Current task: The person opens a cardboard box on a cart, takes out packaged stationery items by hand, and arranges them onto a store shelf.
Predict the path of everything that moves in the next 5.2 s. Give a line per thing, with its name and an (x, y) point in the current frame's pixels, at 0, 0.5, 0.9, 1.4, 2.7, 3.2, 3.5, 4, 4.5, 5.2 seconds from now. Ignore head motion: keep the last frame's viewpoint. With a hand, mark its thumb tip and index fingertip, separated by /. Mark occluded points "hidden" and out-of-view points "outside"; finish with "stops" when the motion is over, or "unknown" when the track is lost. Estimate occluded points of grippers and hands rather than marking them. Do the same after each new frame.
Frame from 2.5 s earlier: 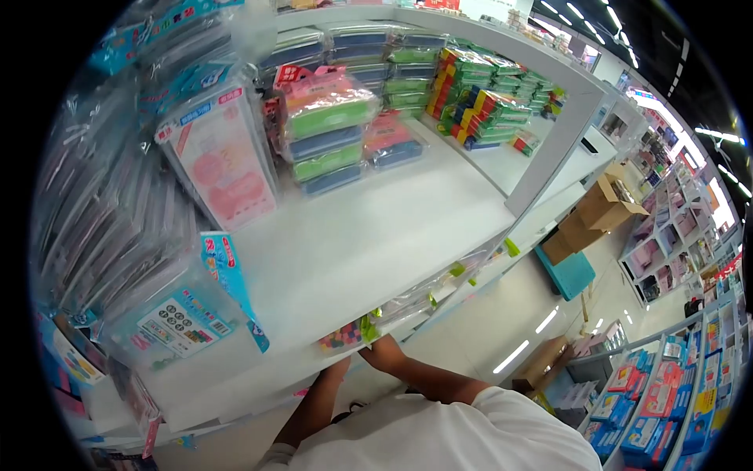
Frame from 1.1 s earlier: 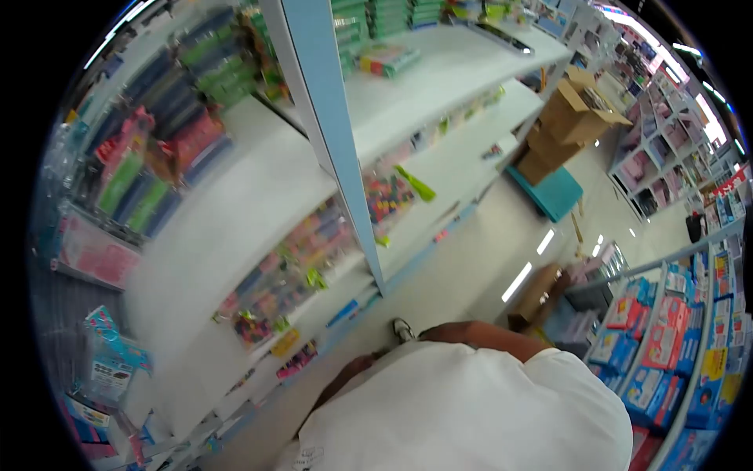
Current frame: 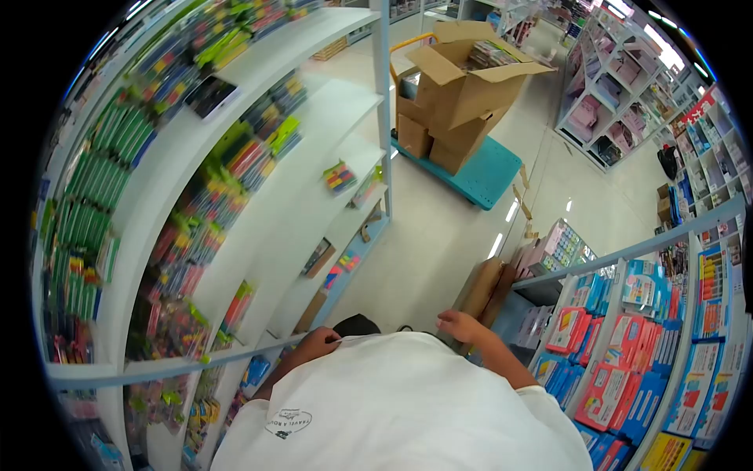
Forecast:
left hand: (339, 346)/(339, 343) (410, 193)/(411, 191) (482, 67)/(480, 61) (479, 90)/(473, 82) (472, 82)/(469, 81) (472, 78)/(468, 75) (474, 81)/(468, 78) (499, 56)/(499, 64) (496, 55)/(495, 62) (493, 55)/(486, 61)
right hand: (438, 324)/(441, 318) (487, 241)/(487, 238) (518, 132)/(515, 130) (530, 69)/(529, 68) (528, 48)/(531, 45) (516, 51)/(518, 60) (514, 47)/(514, 46) (504, 60)/(501, 51) (498, 56)/(498, 50) (491, 46)/(495, 55)

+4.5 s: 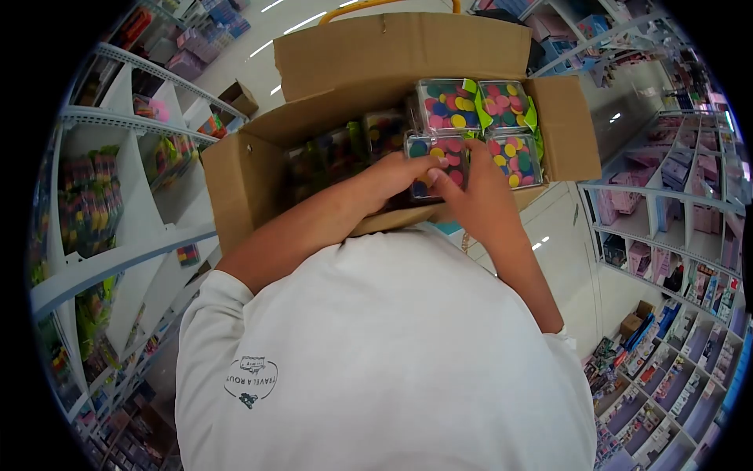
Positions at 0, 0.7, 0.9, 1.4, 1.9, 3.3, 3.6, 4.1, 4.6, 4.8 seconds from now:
clear pack of colorful round magnets: (448, 106) (440, 104) (437, 102) (423, 98) (404, 68) (148, 373) (128, 365) (134, 377) (136, 399) (145, 401)
clear pack of colorful round magnets: (438, 165) (431, 167) (432, 164) (423, 165) (415, 163) (168, 370) (143, 367) (151, 385) (148, 412) (158, 414)
smartphone in white case: (62, 324) (62, 324) (62, 324) (62, 324) (62, 324) (62, 324) (61, 340) (64, 367) hidden hidden
left hand: (445, 160)/(446, 162) (435, 159)/(432, 144) (439, 158)/(410, 119) (405, 113)/(408, 100) (372, 193)/(298, 92) (158, 384)/(159, 373) (132, 375)/(133, 364) (139, 389)/(143, 377) (144, 411)/(133, 399) (151, 414)/(141, 405)
right hand: (436, 179)/(468, 144) (451, 132)/(469, 139) (444, 124)/(459, 139) (439, 132)/(443, 136) (463, 137)/(489, 116) (74, 375)/(63, 364) (71, 358)/(56, 335) (105, 395)/(102, 393) (131, 405)/(129, 384) (137, 396)/(139, 388)

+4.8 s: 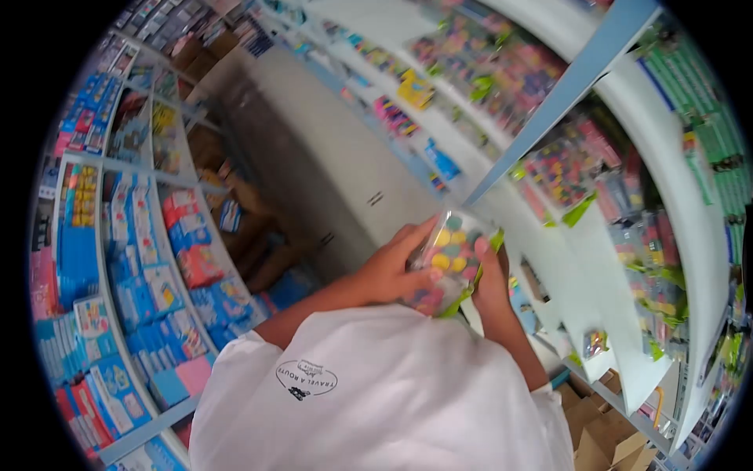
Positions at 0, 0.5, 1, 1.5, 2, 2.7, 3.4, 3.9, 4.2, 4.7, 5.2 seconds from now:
clear pack of colorful round magnets: (455, 247) (436, 224) (283, 188) (292, 153) (296, 119) (296, 108) (352, 116) (344, 149) (319, 175) (278, 215) (298, 247)
clear pack of colorful round magnets: (432, 292) (347, 250) (289, 210) (284, 170) (281, 129) (297, 125) hidden hidden hidden hidden hidden
left hand: (436, 276)/(436, 217) (343, 231)/(349, 214) (295, 184)/(306, 184) (278, 133)/(305, 150) (276, 104)/(305, 112) (304, 104)/(317, 116) (340, 106)/(353, 117) unknown
right hand: (481, 238)/(476, 228) (468, 223)/(445, 211) (284, 166)/(305, 173) (291, 132)/(315, 138) (296, 102)/(309, 115) (294, 97)/(308, 110) (346, 110)/(366, 121) (340, 153)/(359, 160) (304, 183)/(334, 179) (266, 225)/(307, 217) (286, 259)/(332, 246)

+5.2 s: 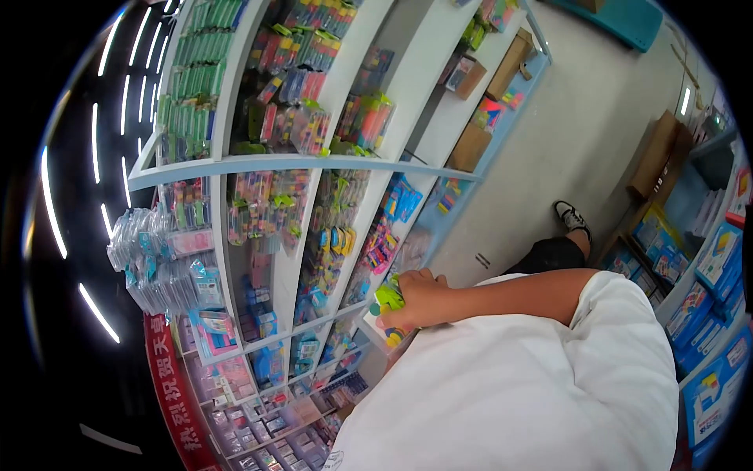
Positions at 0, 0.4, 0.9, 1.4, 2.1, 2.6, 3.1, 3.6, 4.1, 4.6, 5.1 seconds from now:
clear pack of colorful round magnets: (389, 317) (386, 288) (397, 309) (405, 323) (401, 341) (410, 339) (406, 334) (403, 332) (390, 339) (382, 329) (364, 225)
clear pack of colorful round magnets: hidden hidden hidden hidden hidden hidden hidden hidden (407, 339) (411, 330) (357, 309)
right hand: (383, 327)/(407, 287) (387, 299)/(389, 233) (250, 394)/(232, 349) (291, 435)/(278, 408) (293, 450)/(283, 425) (291, 431)/(274, 401) (279, 419)/(264, 386) (263, 359)/(268, 323) (368, 360)/(383, 330) (379, 327)/(389, 310) (361, 218)/(365, 218)

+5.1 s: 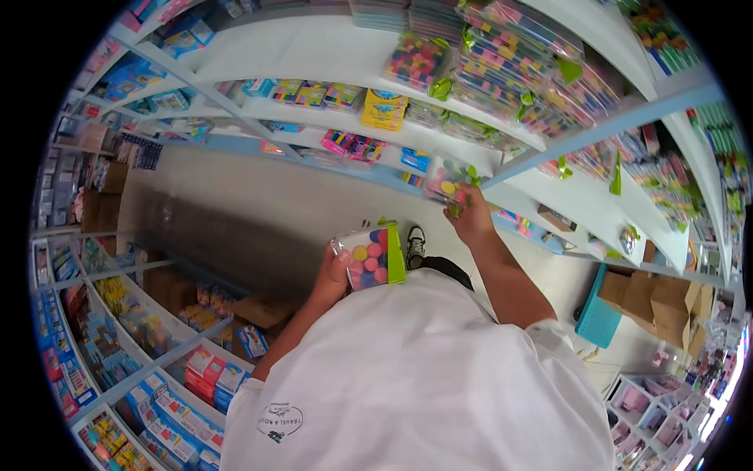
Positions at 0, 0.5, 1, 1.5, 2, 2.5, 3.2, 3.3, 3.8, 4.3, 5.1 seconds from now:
clear pack of colorful round magnets: (449, 183) (417, 131) (424, 131) (421, 134) (424, 123) (419, 125) (390, 111) (390, 111) (390, 111) hidden hidden
clear pack of colorful round magnets: (371, 257) (349, 229) (303, 199) (306, 195) (302, 197) (302, 194) (333, 179) (343, 179) (388, 162) (419, 133) (418, 131)
left hand: (346, 250)/(374, 238) (305, 223)/(324, 214) (261, 188)/(285, 182) (264, 185)/(290, 178) (261, 189)/(283, 183) (260, 186)/(283, 178) (295, 167)/(309, 164) (308, 165)/(321, 166) (355, 130)/(361, 143) (397, 102)/(408, 110) (408, 101)/(401, 105)
right hand: (464, 185)/(454, 178) (420, 136)/(425, 142) (427, 129)/(438, 141) (422, 142)/(421, 154) (423, 129)/(420, 131) (426, 131)/(422, 139) (313, 175)/(338, 154) (320, 166)/(343, 156) (377, 154)/(385, 153) (417, 121)/(423, 126) (419, 102)/(431, 104)

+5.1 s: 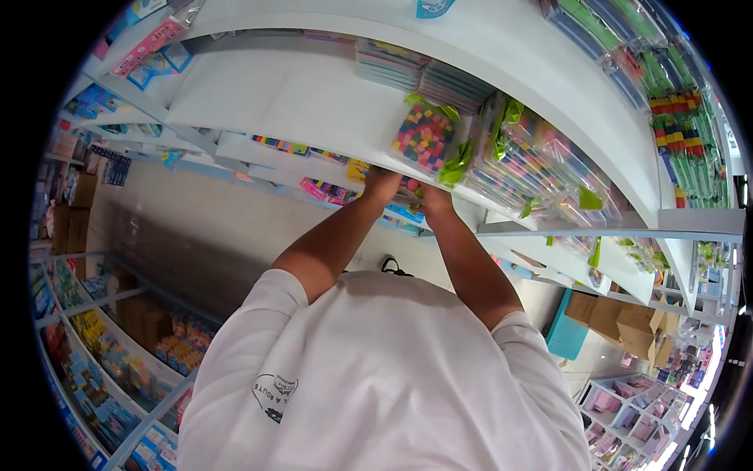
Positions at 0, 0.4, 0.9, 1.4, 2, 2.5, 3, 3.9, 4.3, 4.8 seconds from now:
left hand: (402, 161)/(392, 160) (399, 175)/(381, 172) (409, 181)/(416, 200) (411, 166)/(420, 186) (414, 231)/(414, 239) (466, 317)/(461, 313) (574, 371)/(573, 365) (647, 348)/(650, 339) (651, 358)/(650, 346) (651, 346)/(647, 342)
right hand: (416, 168)/(424, 165) (435, 182)/(431, 183) (440, 225)/(439, 222) (503, 276)/(494, 275) (497, 361)/(490, 361) (505, 377)/(500, 374) (559, 392)/(556, 389) (649, 382)/(648, 381) (654, 353)/(656, 353) (652, 352)/(651, 354)

